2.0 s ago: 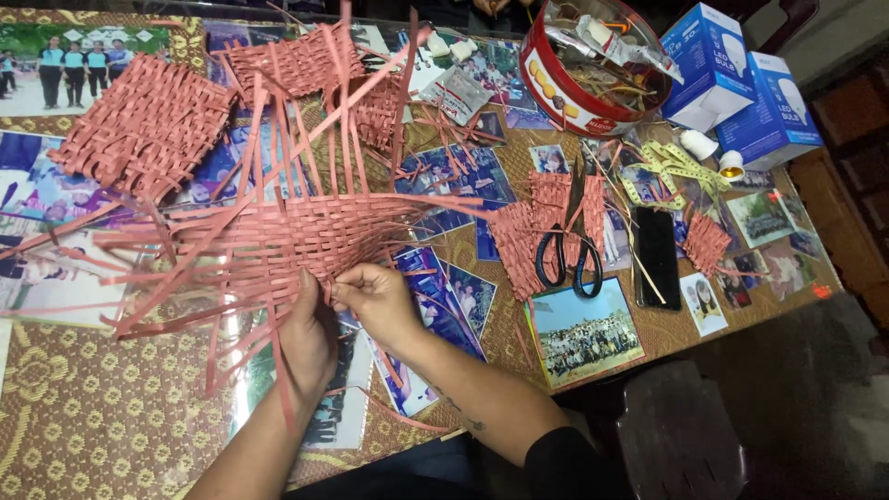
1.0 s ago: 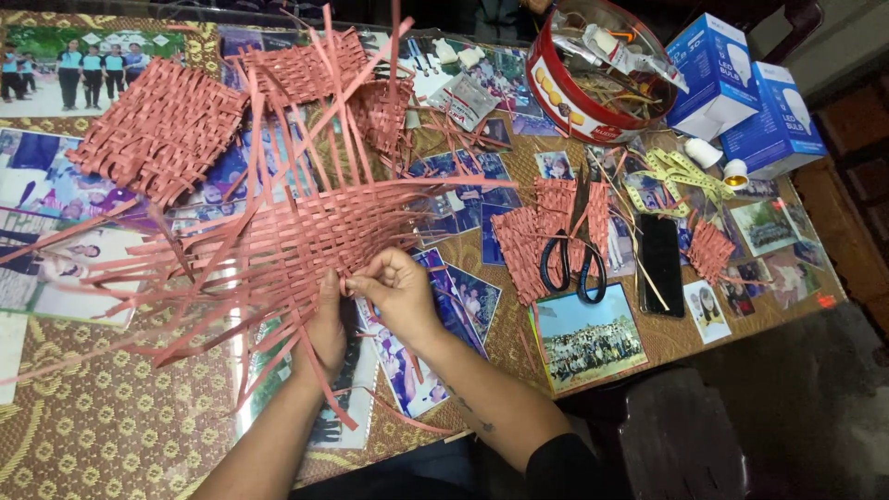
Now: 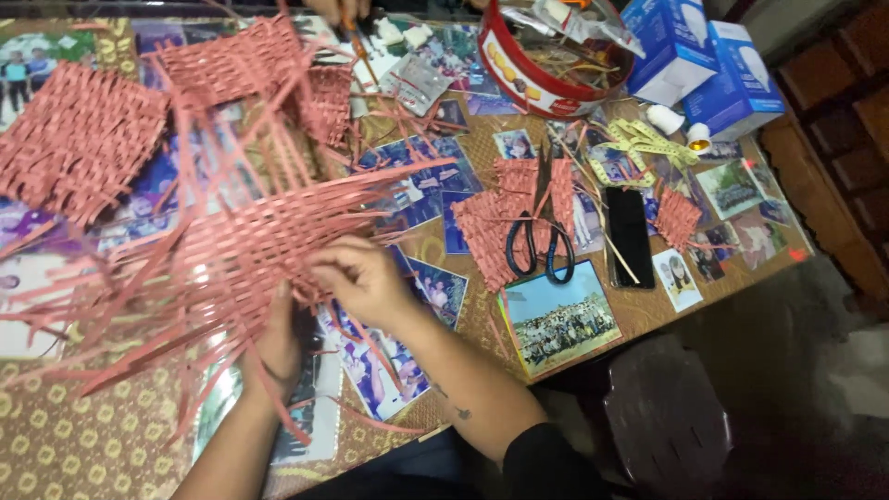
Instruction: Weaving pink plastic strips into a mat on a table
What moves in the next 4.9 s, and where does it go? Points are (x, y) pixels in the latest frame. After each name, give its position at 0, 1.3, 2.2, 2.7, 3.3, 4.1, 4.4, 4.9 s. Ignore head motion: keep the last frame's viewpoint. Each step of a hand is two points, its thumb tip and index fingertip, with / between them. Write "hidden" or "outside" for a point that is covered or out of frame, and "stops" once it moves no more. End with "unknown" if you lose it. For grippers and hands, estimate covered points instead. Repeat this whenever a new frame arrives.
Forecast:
unfinished pink woven mat with long loose strips: (250, 247) (309, 271) (270, 254) (259, 256) (257, 255) (270, 261) stops
left hand: (300, 291)/(288, 281) (339, 302)/(324, 290) (296, 281)/(276, 271) (277, 280)/(267, 281) (279, 264)/(269, 264) (290, 281)/(273, 270) (294, 291)/(281, 279) (276, 264)/(294, 274)
right hand: (305, 274)/(301, 262) (356, 230)/(352, 230) (337, 254)/(316, 258) (333, 267)/(323, 254) (323, 277)/(311, 262) (310, 283)/(309, 286) (313, 289)/(307, 291) (314, 294)/(309, 298)

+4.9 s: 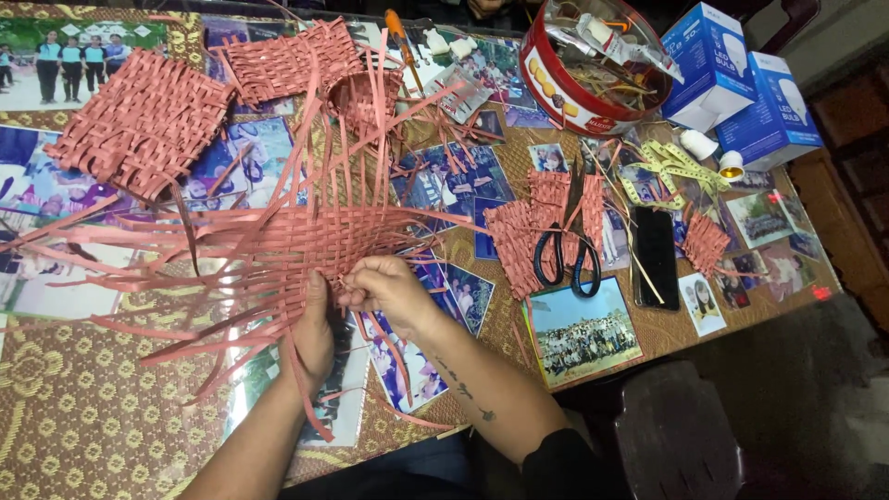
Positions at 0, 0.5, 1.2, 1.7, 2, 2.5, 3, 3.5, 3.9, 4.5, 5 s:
unfinished pink woven mat with long loose strips: (314, 250) (315, 247) (300, 320) (290, 334) (293, 331) (301, 319) (295, 325) (298, 324) (301, 327) (315, 322) (324, 321)
left hand: (325, 247)/(336, 260) (332, 260)/(338, 253) (400, 425)/(363, 379) outside (232, 407)/(230, 391) (269, 317)/(240, 283) (237, 402)/(256, 376) (137, 375)/(151, 329) (85, 382)/(22, 331) (272, 368)/(277, 353) (271, 361)/(286, 340)
right hand: (350, 281)/(346, 284) (349, 276)/(344, 280) (334, 292)/(331, 291) (316, 313)/(307, 301) (310, 316)/(309, 304) (325, 304)/(318, 288) (319, 306)/(313, 299) (327, 300)/(317, 296) (330, 300)/(317, 297) (334, 305)/(325, 294) (337, 310)/(325, 297)

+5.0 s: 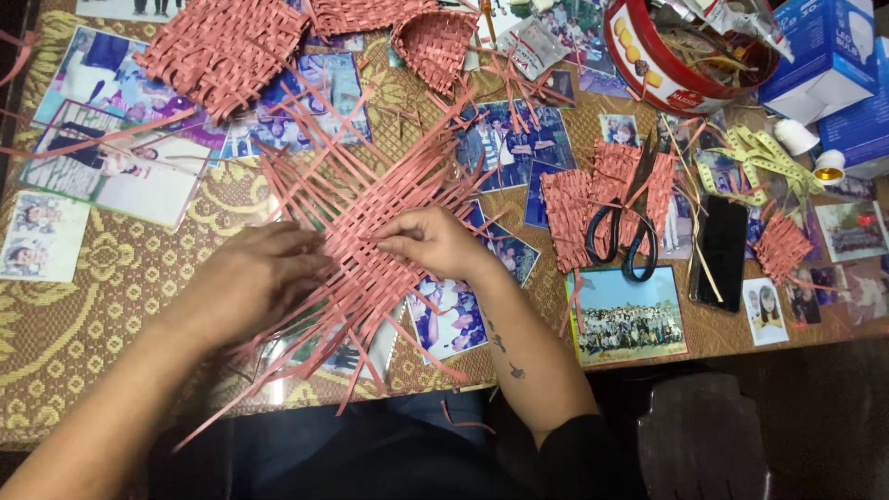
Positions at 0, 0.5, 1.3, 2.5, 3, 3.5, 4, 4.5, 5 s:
unfinished pink woven mat with long loose strips: (369, 256) (388, 251) (394, 242) (392, 242) (393, 248) (394, 246) (392, 245) (394, 239) (404, 232)
left hand: (316, 284)/(332, 267) (347, 306)/(350, 292) (363, 309)/(378, 276) (375, 311)/(364, 293) (362, 281)/(329, 270) (349, 278)/(307, 240) (216, 280)/(317, 249) (363, 256)/(366, 251) (398, 243)/(385, 233)
right hand: (383, 246)/(373, 232) (387, 358)/(388, 330) (430, 306)/(425, 313) (413, 224)/(407, 221) (417, 225)/(415, 223) (428, 214)/(422, 215) (432, 216)/(424, 215) (415, 229)/(408, 230) (427, 217)/(424, 218)

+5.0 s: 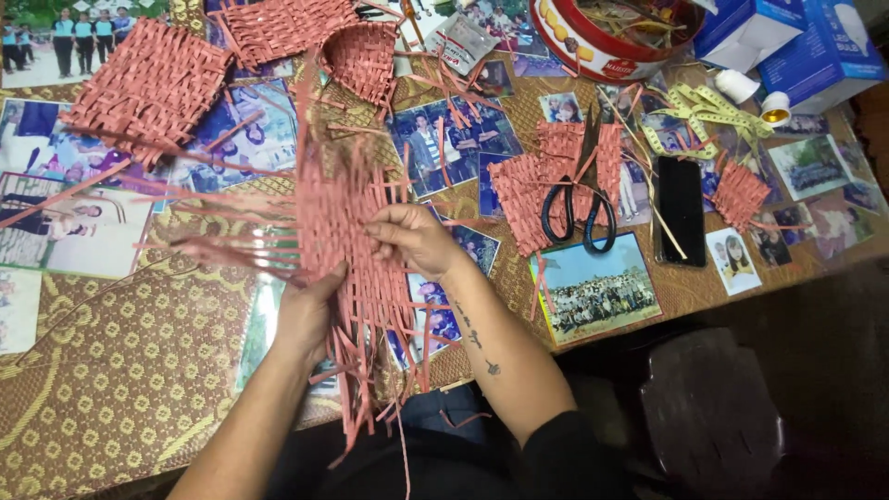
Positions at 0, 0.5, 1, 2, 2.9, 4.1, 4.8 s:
unfinished pink woven mat with long loose strips: (350, 250) (343, 255) (347, 256) (337, 257) stops
left hand: (344, 263)/(334, 254) (339, 268)/(327, 252) (340, 275)/(330, 258) (322, 293)/(322, 275) (327, 294)/(325, 275) (326, 284)/(317, 262) (326, 280)/(320, 260)
right hand: (369, 232)/(367, 233) (369, 250)/(370, 249) (381, 260)/(377, 259) (367, 261)/(366, 251) (365, 264)/(368, 257) (367, 264)/(366, 254) (365, 267)/(365, 264)

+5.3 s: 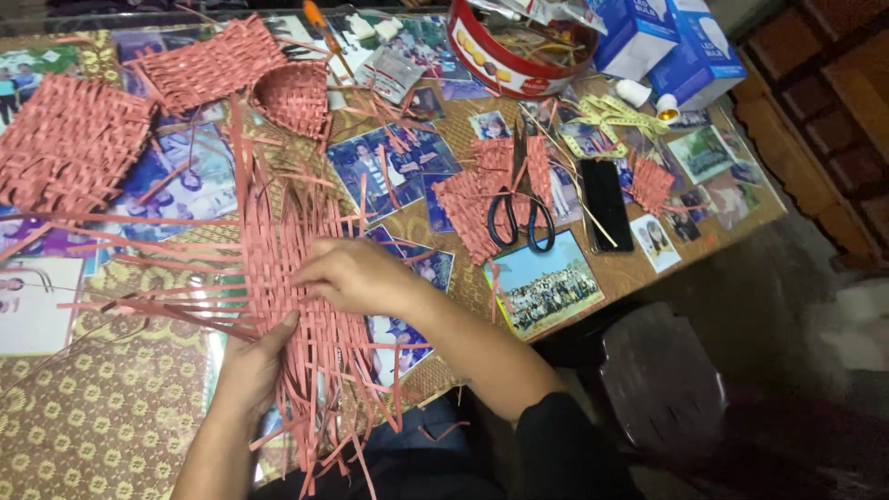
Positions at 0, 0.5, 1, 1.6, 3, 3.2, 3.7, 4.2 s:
unfinished pink woven mat with long loose strips: (303, 285) (307, 294) (317, 304) (316, 303) (274, 274) (270, 277) (274, 278) (280, 281)
left hand: (298, 314)/(290, 291) (304, 312)/(290, 283) (317, 321)/(311, 297) (317, 323)/(310, 300) (286, 303)/(278, 296) (283, 298)/(276, 291) (283, 299)/(274, 287) (291, 308)/(282, 300)
right hand: (306, 294)/(295, 285) (318, 311)/(300, 298) (321, 315)/(318, 315) (276, 303)/(268, 302) (299, 267)/(300, 266) (300, 272)/(299, 269) (304, 276)/(299, 272) (305, 282)/(308, 281)

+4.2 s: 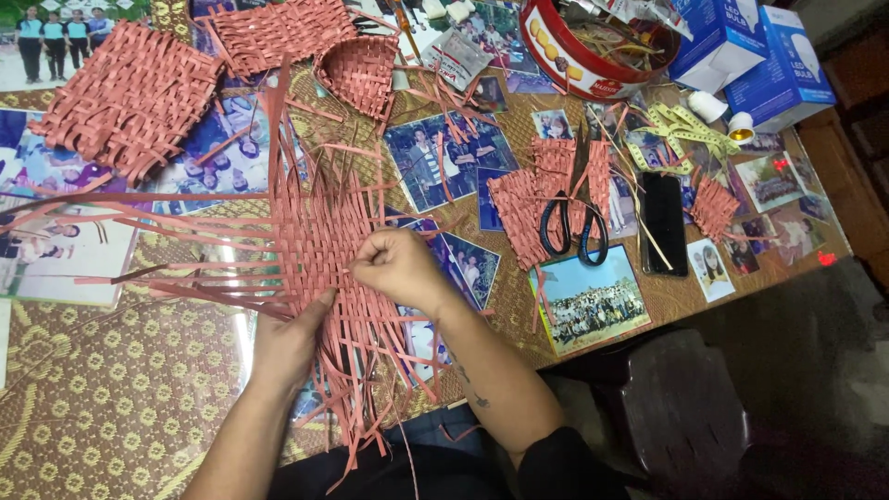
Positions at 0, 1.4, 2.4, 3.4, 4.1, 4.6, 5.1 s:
unfinished pink woven mat with long loose strips: (328, 264) (320, 261) (331, 269) (355, 273) (347, 269) stops
left hand: (336, 293)/(328, 283) (323, 289)/(319, 272) (330, 292)/(325, 272) (348, 312)/(354, 297) (348, 298)/(351, 284) (346, 300)/(354, 287) (344, 296)/(344, 278)
right hand: (352, 267)/(355, 267) (350, 280)/(341, 262) (349, 288)/(347, 271) (321, 301)/(327, 299) (333, 288)/(323, 281) (325, 303)/(328, 297) (360, 278)/(364, 280)

